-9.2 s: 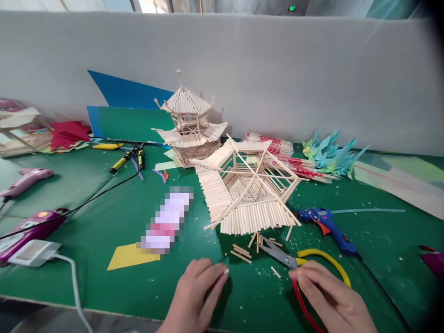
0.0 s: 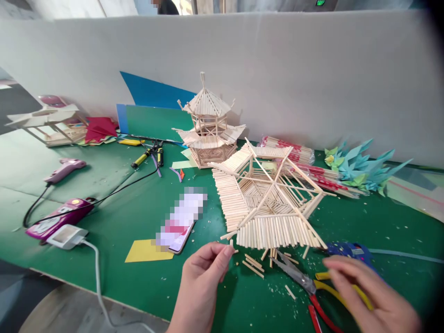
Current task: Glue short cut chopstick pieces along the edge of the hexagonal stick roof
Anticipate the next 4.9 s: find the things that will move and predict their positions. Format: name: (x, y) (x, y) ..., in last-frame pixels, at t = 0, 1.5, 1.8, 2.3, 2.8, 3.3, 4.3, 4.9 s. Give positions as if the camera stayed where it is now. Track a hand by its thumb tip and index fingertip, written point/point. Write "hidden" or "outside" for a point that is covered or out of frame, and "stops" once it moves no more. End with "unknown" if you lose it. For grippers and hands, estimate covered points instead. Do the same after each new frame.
short cut chopstick piece: hidden (236, 261) (240, 243) (236, 242) (236, 239) stops
left hand: (230, 244)/(230, 258) (230, 261)/(230, 288) (224, 250)/(230, 256) (228, 249)/(234, 242) (232, 250)/(236, 243) (231, 249)/(236, 246) stops
right hand: (338, 278)/(335, 267) (242, 267)/(235, 257) (244, 249)/(238, 238) (241, 245)/(232, 234) (246, 248)/(237, 229) (242, 244)/(238, 226) (242, 246)/(241, 227) (238, 241)/(235, 235)

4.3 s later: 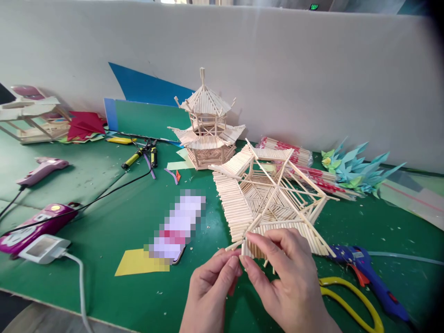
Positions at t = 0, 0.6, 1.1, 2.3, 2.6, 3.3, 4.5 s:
left hand: (240, 257)/(245, 256) (240, 259)/(246, 257) (239, 259)/(242, 263) (241, 260)/(243, 268) (237, 272)/(239, 272) (229, 287)/(232, 281) (299, 296)/(301, 283)
right hand: (250, 258)/(249, 238) (246, 253)/(242, 247) (270, 266)/(261, 244) (272, 273)/(263, 249) (331, 297)/(320, 280) (340, 321)/(325, 305) (314, 267)/(305, 261)

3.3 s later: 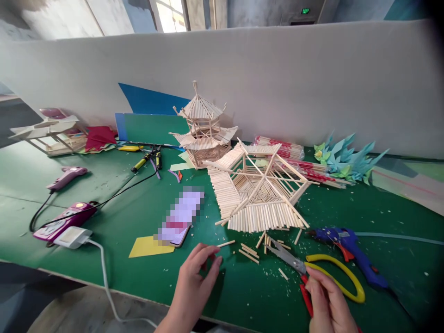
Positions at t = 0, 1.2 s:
left hand: (220, 258)/(224, 255) (284, 268)/(287, 258)
right hand: (315, 282)/(306, 274) (298, 244)/(291, 240)

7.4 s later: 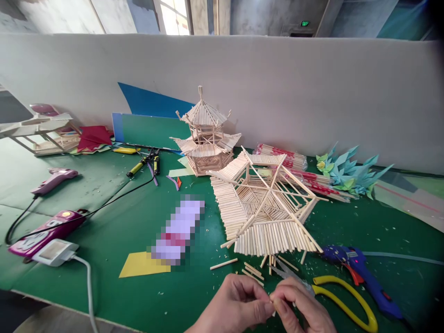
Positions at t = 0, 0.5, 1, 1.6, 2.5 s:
tiny cut chopstick piece: (271, 302) (245, 287) (227, 249) (226, 259) (230, 253)
left hand: (278, 307)/(270, 318) (246, 285)/(240, 293) (228, 250)/(223, 263) (228, 254)/(225, 265) (230, 249)/(224, 263)

